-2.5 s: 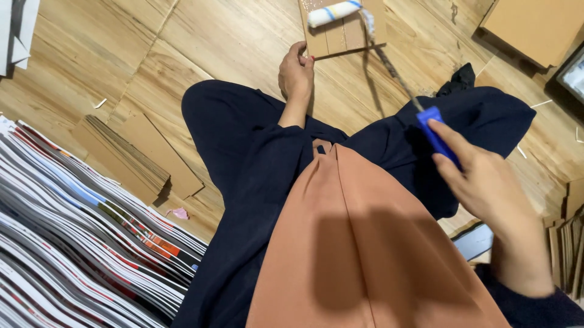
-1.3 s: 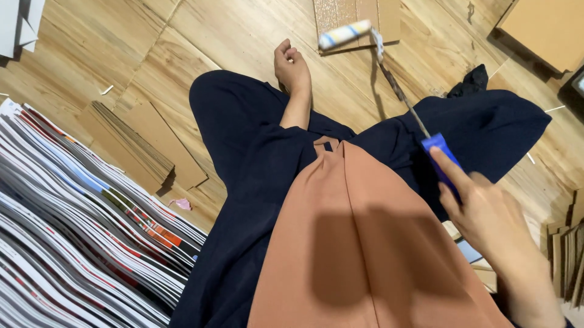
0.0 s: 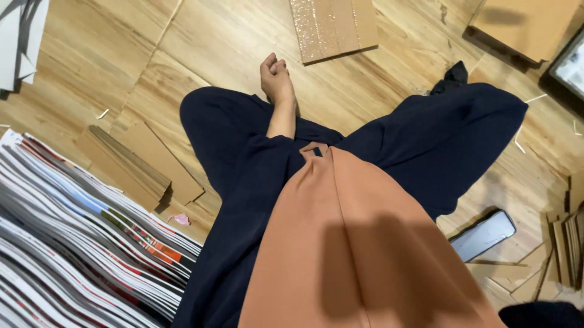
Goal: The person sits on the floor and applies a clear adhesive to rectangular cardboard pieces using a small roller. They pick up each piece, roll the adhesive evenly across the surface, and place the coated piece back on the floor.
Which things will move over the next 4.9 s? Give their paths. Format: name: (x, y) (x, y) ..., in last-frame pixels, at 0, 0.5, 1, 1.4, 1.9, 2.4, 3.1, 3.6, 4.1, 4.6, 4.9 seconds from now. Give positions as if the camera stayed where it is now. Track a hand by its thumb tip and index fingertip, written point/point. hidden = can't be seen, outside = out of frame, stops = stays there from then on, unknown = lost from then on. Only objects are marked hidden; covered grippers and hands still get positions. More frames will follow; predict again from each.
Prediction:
small paint roller with blue handle: hidden outside (544, 151) stops
scored cardboard piece: (335, 27) (335, 27) (335, 27) (335, 27) (335, 27) (335, 25) (332, 23) (325, 21) (325, 11) outside outside
plain rectangular cardboard piece: hidden hidden hidden hidden hidden hidden hidden (372, 15) (371, 1) outside outside
left hand: (279, 66)/(275, 56) (293, 66)/(293, 50) (297, 57)/(298, 49) (297, 57)/(300, 49) (299, 54)/(303, 49) (299, 49)/(300, 49) (288, 49)/(293, 47) (291, 59)/(292, 55) (287, 55)/(289, 52) (237, 35)/(241, 32) (193, 15)/(195, 13)

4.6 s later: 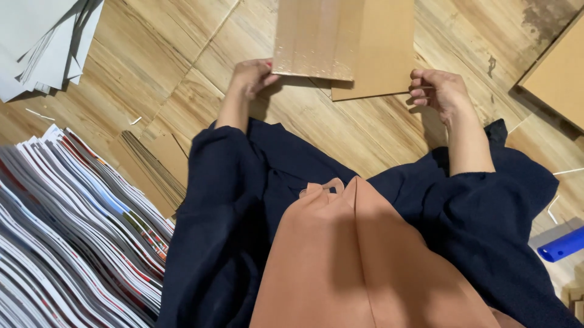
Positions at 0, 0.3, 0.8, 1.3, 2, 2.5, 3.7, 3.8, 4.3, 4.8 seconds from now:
small paint roller with blue handle: (571, 242) (571, 242) (571, 242) (571, 242) (571, 242) outside (406, 135) (405, 129) (416, 150) (401, 126)
scored cardboard piece: (318, 35) (265, 13) outside hidden hidden hidden hidden hidden hidden hidden
plain rectangular cardboard piece: (381, 46) (369, 36) (369, 30) (368, 41) (373, 56) (366, 67) stops
left hand: (270, 67)/(274, 64) (230, 45)/(232, 43) outside (297, 41)/(290, 38) (332, 80)/(325, 72) (332, 95)/(328, 85) (340, 108)/(330, 92) (340, 108)/(329, 92) (338, 107)/(329, 99) (339, 106)/(328, 100)
right hand: (421, 72)/(413, 75) (417, 67)/(409, 71) (417, 65)/(410, 64) (416, 73)/(417, 65) (444, 90)/(457, 73) (567, 229)/(576, 231) (409, 175)/(410, 139) (409, 174)/(409, 136) (429, 195)/(423, 152) (411, 169)/(411, 126)

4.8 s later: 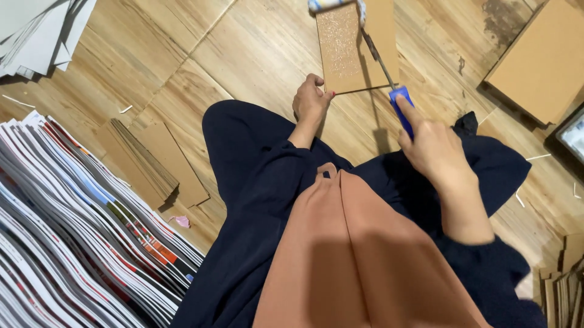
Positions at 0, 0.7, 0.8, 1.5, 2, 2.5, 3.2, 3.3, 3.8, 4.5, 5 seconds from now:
small paint roller with blue handle: (395, 89) (457, 161) (451, 152) (445, 128) (444, 127) (452, 167) (457, 173) (454, 158) (441, 165) (408, 128) (406, 131)
left hand: (331, 92)/(321, 86) (329, 92)/(318, 80) (329, 93)/(319, 74) (329, 93)/(317, 70) (329, 93)/(316, 71) (327, 93)/(316, 71) (327, 92)/(316, 70) (328, 92)/(316, 70) (313, 88)/(312, 73) (284, 87)/(285, 76) (281, 87)/(281, 76)
right hand: (403, 132)/(402, 95) (468, 209)/(466, 169) (463, 196)/(458, 159) (454, 169)/(449, 132) (456, 174)/(449, 133) (466, 216)/(459, 174) (472, 219)/(466, 178) (467, 206)/(463, 165) (461, 215)/(453, 173) (425, 178)/(416, 138) (427, 181)/(417, 141)

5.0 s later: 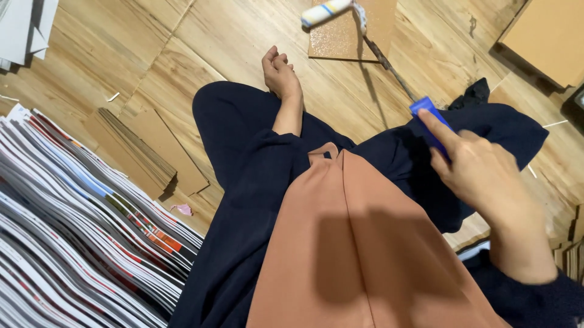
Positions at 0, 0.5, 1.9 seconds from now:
small paint roller with blue handle: (415, 101) (427, 121) (418, 88)
left hand: (276, 61)/(276, 49) (275, 61)/(274, 51) (324, 69)/(323, 68)
right hand: (438, 155)/(428, 112) (453, 181)/(438, 134) (431, 139)/(422, 99)

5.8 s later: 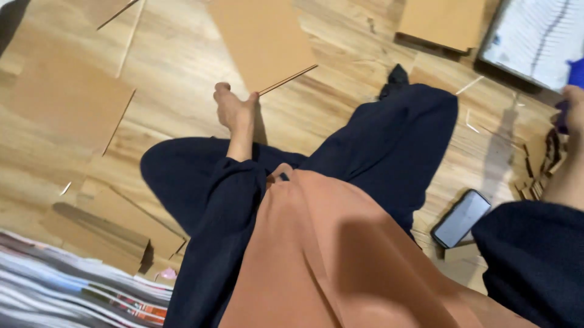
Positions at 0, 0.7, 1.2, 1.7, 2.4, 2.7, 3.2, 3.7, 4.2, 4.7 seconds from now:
small paint roller with blue handle: (576, 75) (557, 58) (536, 113) (457, 100) (318, 83) (364, 150) (342, 107) (331, 73) (342, 86) (345, 111)
plain rectangular cardboard piece: (261, 38) (276, 35) (275, 38) (245, 61) (229, 72) stops
left hand: (255, 93)/(229, 88) (250, 93)/(246, 89) (244, 93)/(237, 86) (242, 99)/(239, 91) (242, 102)/(242, 94) stops
right hand: (566, 87)/(560, 94) (545, 82)/(565, 60) (526, 142)/(539, 121) (445, 147)/(445, 109) (340, 120)/(329, 91) (387, 191)/(373, 156) (365, 146)/(352, 114) (351, 112)/(341, 81) (371, 129)/(353, 95) (380, 153)/(352, 116)

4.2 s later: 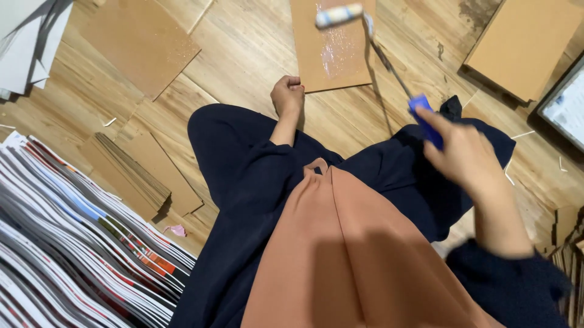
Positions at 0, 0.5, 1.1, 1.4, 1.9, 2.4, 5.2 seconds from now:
small paint roller with blue handle: (412, 97) (407, 122) (388, 124) (374, 91) (392, 133) (402, 156) hidden
left hand: (297, 89)/(301, 82) (299, 89)/(301, 83) (297, 90)/(301, 83) (300, 89)/(303, 86) (264, 82)/(269, 75) (274, 80)/(283, 78) (290, 77)/(291, 38)
right hand: (429, 146)/(419, 108) (431, 172)/(413, 128) (406, 170)/(394, 127) (396, 144)/(381, 102) (420, 186)/(403, 144) (429, 207)/(412, 165) unknown

